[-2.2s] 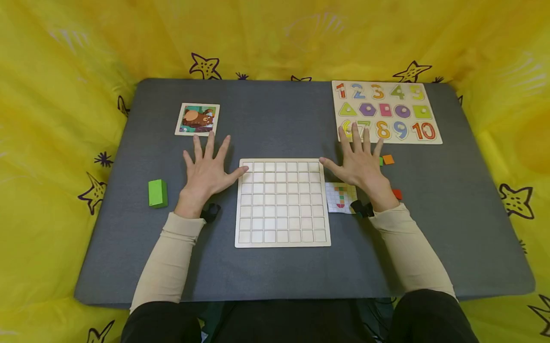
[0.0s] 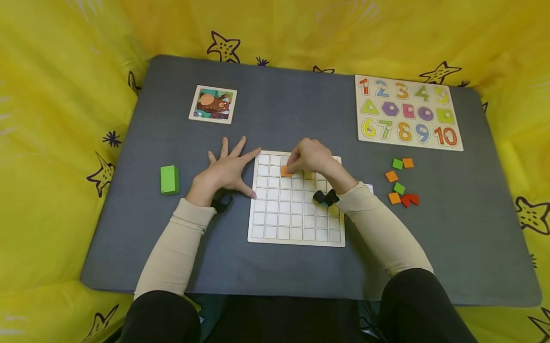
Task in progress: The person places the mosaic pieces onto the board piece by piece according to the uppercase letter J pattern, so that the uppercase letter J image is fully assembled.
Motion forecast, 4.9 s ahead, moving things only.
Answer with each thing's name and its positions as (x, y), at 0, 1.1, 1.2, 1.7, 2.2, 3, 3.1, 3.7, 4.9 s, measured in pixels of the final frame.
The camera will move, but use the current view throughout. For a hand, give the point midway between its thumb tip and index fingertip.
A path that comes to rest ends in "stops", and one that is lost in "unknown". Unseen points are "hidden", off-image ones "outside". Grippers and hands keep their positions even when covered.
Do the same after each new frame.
green square tile: (397, 164) hidden hidden (397, 164) (371, 162) (296, 172) stops
right hand: (284, 171) (375, 162) (387, 161) (399, 164) (375, 164) (295, 172) (295, 173) (342, 161) (404, 159)

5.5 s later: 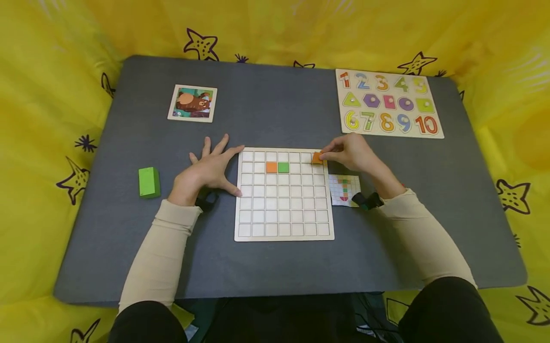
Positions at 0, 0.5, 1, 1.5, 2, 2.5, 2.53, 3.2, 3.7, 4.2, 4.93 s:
orange square tile: (317, 158) (295, 168) stops
orange square tile: (377, 166) (377, 166) (377, 166) (377, 166) (377, 166) (377, 166) (377, 166) (374, 166) (327, 159) (285, 178) (284, 179)
right hand: (321, 156) (293, 166) (295, 165) (343, 165) (376, 172) (384, 175) (384, 174) (377, 167) (329, 161) (285, 176) (285, 176)

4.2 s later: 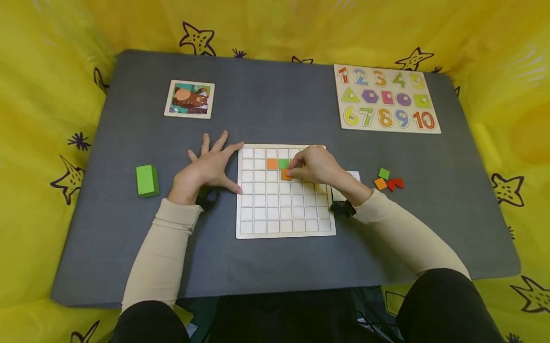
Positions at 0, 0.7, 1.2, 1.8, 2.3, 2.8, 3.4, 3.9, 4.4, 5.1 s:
green square tile: (384, 173) (384, 173) hidden hidden (383, 173) (382, 175) (330, 170) (284, 187) stops
right hand: (285, 174) (285, 173) (330, 174) (380, 175) (386, 172) (384, 175) (334, 168) (284, 186) (282, 188) (332, 178)

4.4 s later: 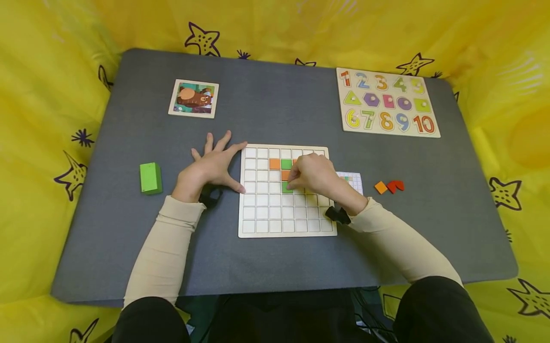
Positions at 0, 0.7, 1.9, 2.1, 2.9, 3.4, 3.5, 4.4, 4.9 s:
orange square tile: (381, 188) hidden (379, 187) (374, 181) (294, 196) (288, 199) stops
right hand: (285, 188) (334, 179) (379, 186) (372, 183) (294, 194) (284, 200) (283, 200) (322, 185) (384, 174)

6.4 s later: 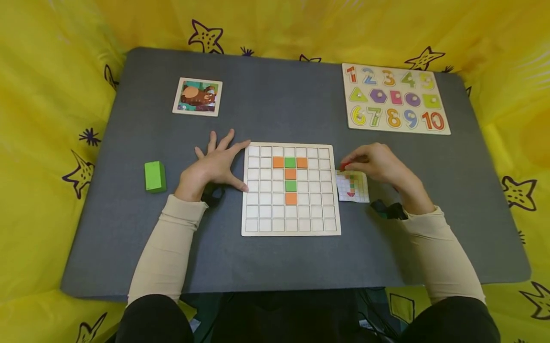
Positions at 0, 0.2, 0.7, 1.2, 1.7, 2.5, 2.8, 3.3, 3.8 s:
red quarter-circle tile: (343, 167) (316, 183) (291, 210) stops
red quarter-circle tile: (397, 185) (397, 185) (397, 185) (397, 185) (397, 185) (398, 180) (396, 181) (378, 166) (314, 178)
right hand: (342, 167) (315, 182) (292, 210) (294, 211) (325, 185) (394, 183) (395, 181) (380, 165) (322, 176)

